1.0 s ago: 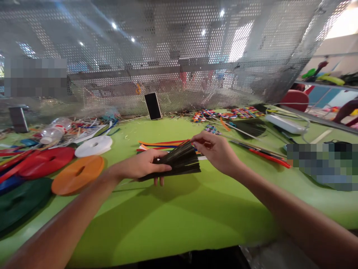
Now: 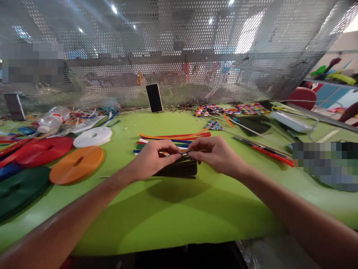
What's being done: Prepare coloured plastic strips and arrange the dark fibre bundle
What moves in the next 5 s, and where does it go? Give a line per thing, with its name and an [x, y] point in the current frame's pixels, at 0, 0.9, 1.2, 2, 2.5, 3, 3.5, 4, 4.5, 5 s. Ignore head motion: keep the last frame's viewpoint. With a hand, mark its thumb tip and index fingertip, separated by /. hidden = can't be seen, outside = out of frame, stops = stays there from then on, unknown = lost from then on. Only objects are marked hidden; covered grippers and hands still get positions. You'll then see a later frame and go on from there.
dark fibre bundle: [176, 167] [176, 169] [177, 168] [178, 171] [180, 170] [195, 165] [189, 176] [190, 173] [189, 171] [186, 178]
left hand: [182, 156]/[180, 157] [182, 156]/[180, 158] [183, 157]/[179, 159] [174, 142]/[171, 147] [167, 133]/[160, 137] [162, 136]/[158, 138] [186, 153]/[180, 155] [184, 175]/[183, 165] [185, 179]/[186, 168] [189, 176]/[179, 181]
right hand: [188, 155]/[187, 154] [186, 156]/[188, 155] [187, 157]/[191, 158] [189, 158]/[195, 158] [196, 160]/[203, 158] [212, 153]/[216, 152] [183, 170]/[182, 168] unknown

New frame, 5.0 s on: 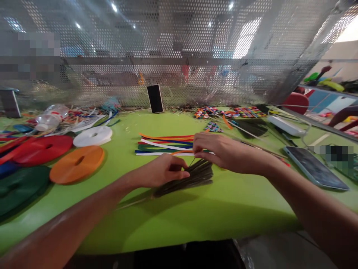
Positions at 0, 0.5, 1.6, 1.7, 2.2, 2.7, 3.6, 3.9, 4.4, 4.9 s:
dark fibre bundle: [189, 178] [190, 181] [217, 151] [204, 152] [199, 132] [182, 134] [167, 127] [174, 128] [169, 133] [157, 124]
thin fibre strand: hidden hidden hidden hidden hidden [230, 161] [216, 188] [205, 178] [201, 211] [205, 211]
right hand: [195, 154]/[197, 158] [177, 153]/[182, 158] [160, 158]/[172, 164] [167, 149]/[175, 152] [184, 149]/[186, 145] [186, 152]/[190, 155] [178, 169]/[185, 176] [176, 163]/[178, 163] [177, 171]/[179, 179] [178, 166]/[174, 174]

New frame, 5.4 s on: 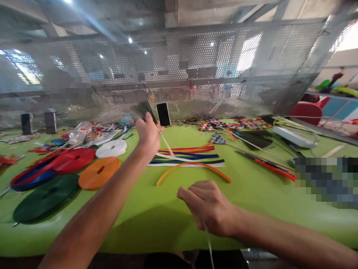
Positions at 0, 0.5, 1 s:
dark fibre bundle: [145, 114] [190, 130] [195, 146]
left hand: [158, 118]/[160, 127] [187, 145]/[185, 146] [190, 155]/[187, 162]
right hand: [190, 182]/[184, 189] outside outside

